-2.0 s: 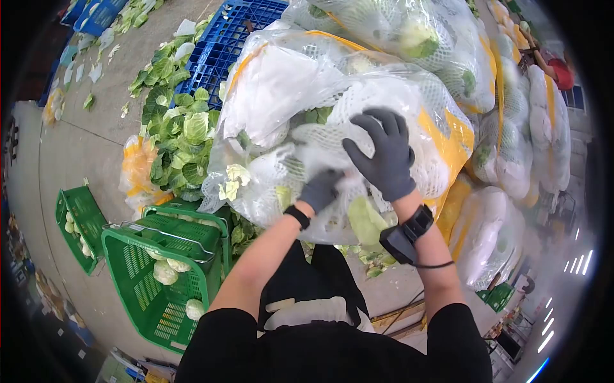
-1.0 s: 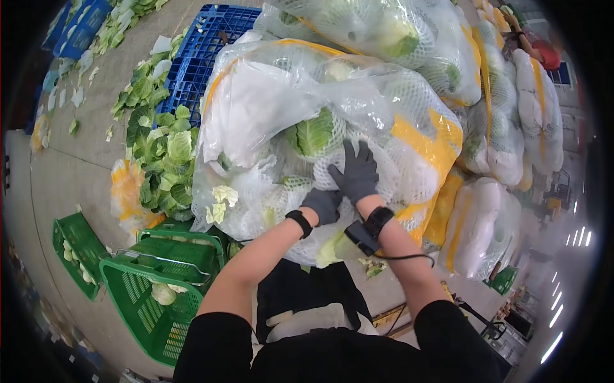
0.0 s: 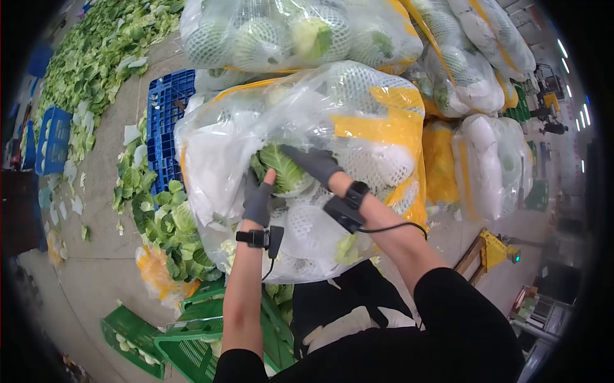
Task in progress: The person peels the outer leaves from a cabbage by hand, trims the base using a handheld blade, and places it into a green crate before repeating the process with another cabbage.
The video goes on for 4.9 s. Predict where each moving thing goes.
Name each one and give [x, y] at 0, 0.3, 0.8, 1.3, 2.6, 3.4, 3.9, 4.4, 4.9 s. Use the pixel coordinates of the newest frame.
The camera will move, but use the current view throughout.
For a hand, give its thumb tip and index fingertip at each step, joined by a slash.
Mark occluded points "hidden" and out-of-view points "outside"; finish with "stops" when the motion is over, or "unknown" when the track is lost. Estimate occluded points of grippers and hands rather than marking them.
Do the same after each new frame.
green cabbage: [285, 169] [358, 219] [510, 297] outside outside outside hidden outside outside
white foam net sleeve: [305, 174] [270, 155] [355, 223] [369, 167] [306, 166] stops
left hand: [273, 172]/[263, 160] [308, 228]/[267, 188] [360, 283]/[363, 259] [307, 266]/[302, 205] [355, 366]/[336, 348] outside outside [280, 374]/[262, 367] outside
right hand: [284, 150]/[299, 149] [338, 184]/[335, 155] [398, 206]/[371, 196] [388, 229]/[376, 172] [427, 272]/[384, 265] outside outside [352, 371]/[317, 357] [345, 355]/[315, 349]

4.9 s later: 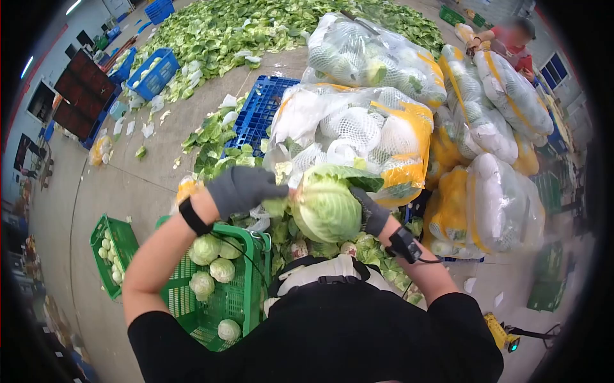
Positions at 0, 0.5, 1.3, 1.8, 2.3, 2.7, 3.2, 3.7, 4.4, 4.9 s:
green cabbage: [327, 204] [293, 167] [280, 171] [279, 170] [293, 180] [302, 180] [306, 176] [294, 181] [316, 199] [289, 180]
torn cabbage leaf: [276, 204] [238, 166] [157, 139] hidden hidden hidden hidden hidden hidden hidden
broad green cabbage leaf: hidden hidden hidden [282, 166] [283, 183] [205, 156] hidden hidden hidden hidden
broad green cabbage leaf: hidden hidden hidden hidden hidden hidden hidden [293, 176] [286, 187] [211, 137]
left hand: [258, 193]/[293, 186] [231, 167]/[243, 150] [142, 147]/[136, 130] [255, 189]/[264, 157] [260, 173]/[267, 154] [230, 155]/[261, 159] [272, 214]/[272, 174] [285, 215]/[266, 151] [285, 180]/[271, 150] [248, 163]/[276, 152]
right hand: [344, 185]/[322, 190] [316, 158]/[303, 154] [323, 146]/[286, 147] [291, 190]/[304, 137] [320, 202]/[325, 148] [339, 186]/[314, 170] [340, 185]/[327, 159] [313, 190]/[323, 149] [352, 193]/[328, 161] [330, 162]/[317, 147]

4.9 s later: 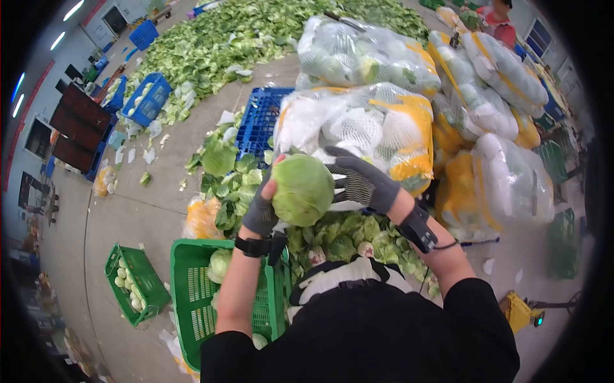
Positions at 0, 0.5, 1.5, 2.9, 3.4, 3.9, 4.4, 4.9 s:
green cabbage: [302, 190] [322, 179] [336, 208] [339, 150] [370, 158] [386, 143] [393, 147] [417, 145]
broad green cabbage leaf: hidden [320, 174] [293, 165] hidden hidden hidden hidden hidden
pale cabbage leaf: hidden hidden hidden hidden hidden hidden [421, 187] [363, 246]
left hand: [260, 178]/[285, 163] [306, 212]/[283, 185] [270, 151]/[277, 154] [349, 188]/[304, 125] [351, 171]/[339, 146] [378, 225]/[380, 219] [401, 218]/[407, 203] [359, 246]/[361, 231]
right hand: [342, 166]/[326, 153] [363, 178]/[330, 162] [367, 210]/[343, 180] [386, 144]/[354, 136] [364, 153]/[349, 136] [406, 139]/[388, 124] [417, 140]/[401, 127] [436, 146]/[413, 131]

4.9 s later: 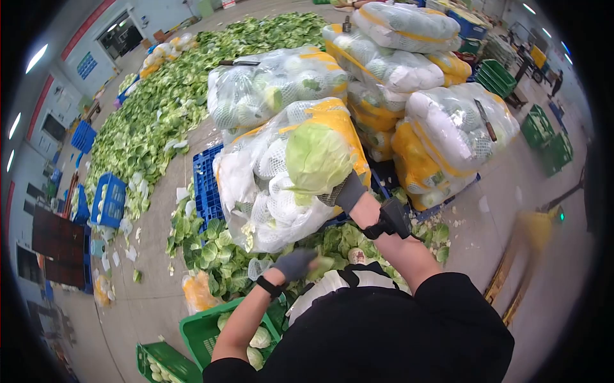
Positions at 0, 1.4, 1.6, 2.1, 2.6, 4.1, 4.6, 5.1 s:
green cabbage: [319, 158] [379, 199] [410, 189] [438, 155] [430, 160] [448, 165] [454, 151] [447, 149]
wooden-handled knife: [485, 120] [485, 120] [485, 120] [484, 115] [481, 137] [484, 141] [483, 133] [495, 131]
left hand: [317, 267]/[314, 253] [387, 169]/[408, 179] [452, 168]/[443, 141] [478, 139]/[474, 116] [479, 139]/[469, 115] [487, 147]/[483, 124] [484, 144]/[479, 121] [481, 137]/[473, 119]
right hand: [337, 149]/[310, 147] [431, 186]/[430, 175] [459, 163]/[452, 163] [486, 126]/[489, 128] [489, 150]/[487, 152] [491, 155]/[490, 156] [489, 150]/[489, 152] [492, 143]/[490, 147]

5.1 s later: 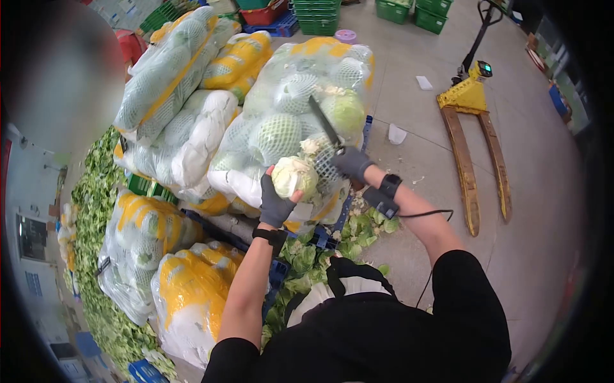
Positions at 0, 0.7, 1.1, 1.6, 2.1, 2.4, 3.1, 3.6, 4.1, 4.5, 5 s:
green cabbage: [295, 178] [272, 250] [266, 320] outside stops
green cabbage: hidden hidden hidden hidden hidden hidden [174, 349] [199, 353] [202, 342] [227, 314] [226, 358]
wooden-handled knife: [327, 126] [306, 121] stops
white foam net sleeve: hidden hidden hidden hidden hidden hidden [178, 341] [206, 344] [211, 323] [236, 301] [204, 377]
left hand: [301, 191]/[275, 166] [240, 289]/[215, 256] [243, 370]/[235, 360] outside [213, 355]/[216, 354] [215, 357]/[216, 354] [173, 365]/[171, 356] [203, 375]/[187, 370] [230, 356]/[222, 358] [211, 353]/[220, 327] [218, 372]/[216, 354]
right hand: [330, 162]/[334, 160] [237, 253]/[221, 245] [247, 286]/[246, 285] [199, 339]/[190, 337] [201, 347]/[202, 342] [195, 339]/[193, 336] [166, 327]/[166, 329] [205, 326]/[198, 329] unknown

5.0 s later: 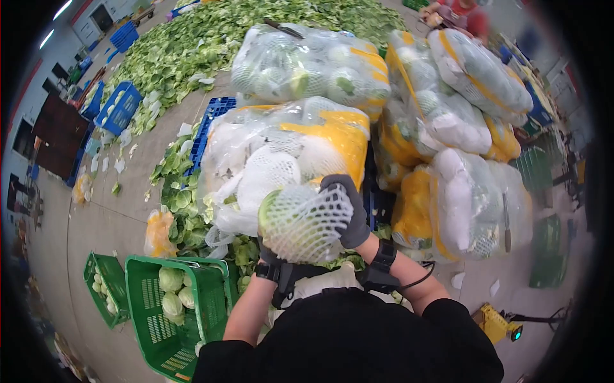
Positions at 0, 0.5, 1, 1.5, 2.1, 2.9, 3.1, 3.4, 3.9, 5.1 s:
green cabbage: [297, 224] [205, 198] [262, 146] [308, 193] [266, 241] [247, 232] [258, 234] [253, 227] [252, 208] [255, 235]
white foam net sleeve: [315, 220] [241, 167] hidden hidden hidden hidden hidden hidden hidden hidden
dark green cabbage leaf: hidden hidden hidden [308, 187] [119, 216] hidden hidden hidden hidden hidden
broad green cabbage leaf: hidden hidden hidden hidden [264, 219] [235, 233] [202, 189] hidden hidden hidden
left hand: [262, 217]/[291, 207] [174, 210]/[195, 195] [219, 174]/[218, 134] [287, 211]/[266, 171] [191, 237]/[210, 198] [203, 231]/[193, 227] [177, 170]/[181, 175] [206, 228]/[238, 228] [169, 214]/[162, 192] [203, 210]/[219, 198]
right hand: [333, 202]/[327, 189] [252, 138]/[240, 114] [276, 159]/[266, 142] [317, 239]/[354, 183] [305, 243]/[284, 229] [263, 246]/[276, 210] [294, 248]/[275, 223] [295, 243]/[278, 217] [296, 219]/[266, 193] [309, 213]/[270, 197]

